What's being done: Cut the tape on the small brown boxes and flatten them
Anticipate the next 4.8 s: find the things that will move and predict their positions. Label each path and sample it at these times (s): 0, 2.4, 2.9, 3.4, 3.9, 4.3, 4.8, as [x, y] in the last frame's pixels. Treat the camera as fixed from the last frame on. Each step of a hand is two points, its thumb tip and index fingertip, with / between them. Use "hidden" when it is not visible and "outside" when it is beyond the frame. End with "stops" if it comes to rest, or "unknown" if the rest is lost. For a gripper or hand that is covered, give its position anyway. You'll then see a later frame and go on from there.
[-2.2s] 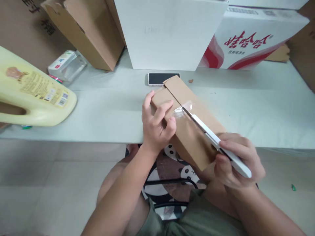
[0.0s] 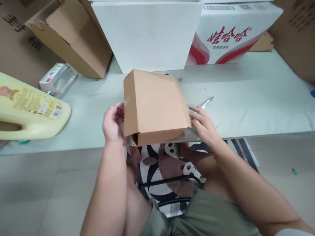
small brown cardboard box: [155, 107] [149, 104] [202, 76] [261, 44] stops
left hand: [114, 103]/[125, 103] [105, 99]/[108, 99] [100, 100]/[114, 100] [109, 99]/[122, 102] [100, 102]/[111, 107] [83, 112]/[98, 116] [90, 107]/[109, 116]
right hand: [191, 121]/[183, 117] [194, 115]/[193, 120] unknown

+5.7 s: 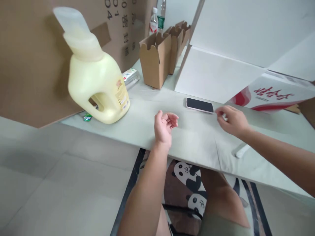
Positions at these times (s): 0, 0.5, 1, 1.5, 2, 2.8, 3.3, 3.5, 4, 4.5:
small brown cardboard box: [156, 60] [154, 63] [185, 108] [214, 134] [216, 134] [221, 148] [220, 149] [220, 147] [205, 132] [226, 125]
left hand: [159, 108]/[175, 119] [157, 110]/[173, 117] [137, 111]/[143, 107] [179, 113]/[183, 112] [201, 116]/[189, 113] [208, 131]/[205, 119] [213, 136]/[209, 129] [216, 136]/[211, 126] [197, 125]/[195, 117] [204, 127]/[199, 136]
right hand: [219, 117]/[215, 115] [147, 70]/[150, 66] [224, 127]/[217, 131] [239, 163]/[232, 148] [244, 164]/[244, 153] [269, 163]/[269, 157] [269, 164]/[261, 160] [275, 163]/[264, 153] [259, 158]/[249, 147] [271, 173]/[261, 148]

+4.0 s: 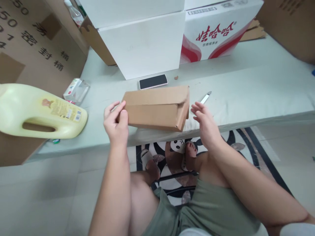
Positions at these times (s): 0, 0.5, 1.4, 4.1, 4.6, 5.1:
small brown cardboard box: [155, 109] [164, 94] [167, 103] [174, 98] [178, 100] [175, 101]
white utility knife: [204, 100] [204, 100] [204, 100] [206, 131] [215, 139] [232, 117]
left hand: [124, 109]/[125, 102] [137, 107]/[148, 115] [162, 122]/[166, 108] [167, 118]/[173, 112] [168, 121]/[175, 114] [162, 118]/[166, 111]
right hand: [195, 111]/[192, 103] [184, 123]/[182, 103] [185, 122]/[179, 114] [205, 135]/[199, 137] [214, 140]/[206, 144] [224, 134]/[220, 126]

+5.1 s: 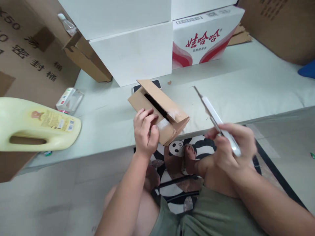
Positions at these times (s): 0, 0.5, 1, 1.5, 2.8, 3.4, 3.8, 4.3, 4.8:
small brown cardboard box: [158, 111] [147, 109] [148, 103] [150, 106] [154, 127] [150, 112] [154, 108] [314, 67] [237, 42]
white utility knife: [219, 123] [188, 106] [186, 103] stops
left hand: [154, 125]/[158, 118] [134, 124]/[136, 116] [123, 118]/[120, 117] [121, 119]/[119, 118] [118, 117]/[117, 124] [99, 111]/[112, 107] [107, 113]/[114, 110] [118, 111]/[124, 110] [112, 108]/[120, 109]
right hand: [215, 139]/[211, 131] [183, 117]/[184, 109] [168, 116]/[168, 111] [165, 117]/[168, 105] [195, 104]/[191, 112] [183, 109]/[187, 116] [183, 112]/[187, 118] outside [223, 96]/[224, 93]

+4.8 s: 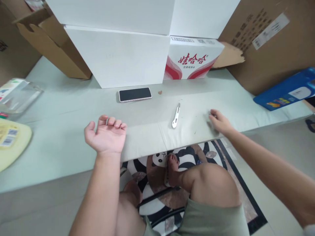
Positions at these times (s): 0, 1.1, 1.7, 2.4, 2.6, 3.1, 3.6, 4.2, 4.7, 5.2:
small brown cardboard box: [55, 46] [55, 46] [57, 55] [64, 91] [128, 137] [137, 127] [151, 125] [151, 130] [156, 129] [160, 131]
left hand: [92, 119]/[104, 120] [45, 140]/[56, 139] [45, 137]/[47, 137] [20, 148]/[29, 146] [0, 146]/[27, 130] [51, 131]/[86, 121] [97, 127]/[111, 130] [112, 143]/[111, 141] [129, 135]/[111, 112] [155, 139]/[151, 122]
right hand: [209, 113]/[209, 109] [189, 112]/[193, 115] [41, 63]/[48, 61] [77, 106]/[86, 113] [139, 141]/[151, 156] [170, 132]/[162, 130] [176, 141]/[177, 127] [187, 141]/[186, 127] [186, 133]/[199, 110] [192, 132]/[185, 124]

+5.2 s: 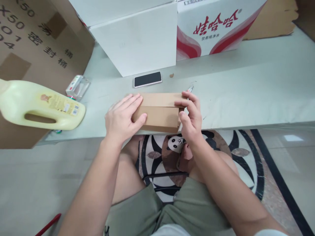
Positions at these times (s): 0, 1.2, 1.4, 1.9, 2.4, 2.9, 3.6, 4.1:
small brown cardboard box: [157, 111] [151, 102] [146, 110] [149, 114] [150, 113] stops
white utility knife: [190, 90] [190, 90] [190, 90] [184, 98] [183, 103] [165, 149] [158, 148] [162, 149]
left hand: [147, 116]/[145, 102] [131, 105]/[127, 98] [143, 85]/[145, 75] [147, 86]/[151, 80] stops
right hand: [180, 112]/[175, 104] [163, 121]/[157, 109] [159, 127]/[150, 115] [177, 110]/[178, 108] [185, 109]/[179, 104] [160, 152]/[160, 147] [159, 144]/[152, 140] [161, 141]/[154, 140]

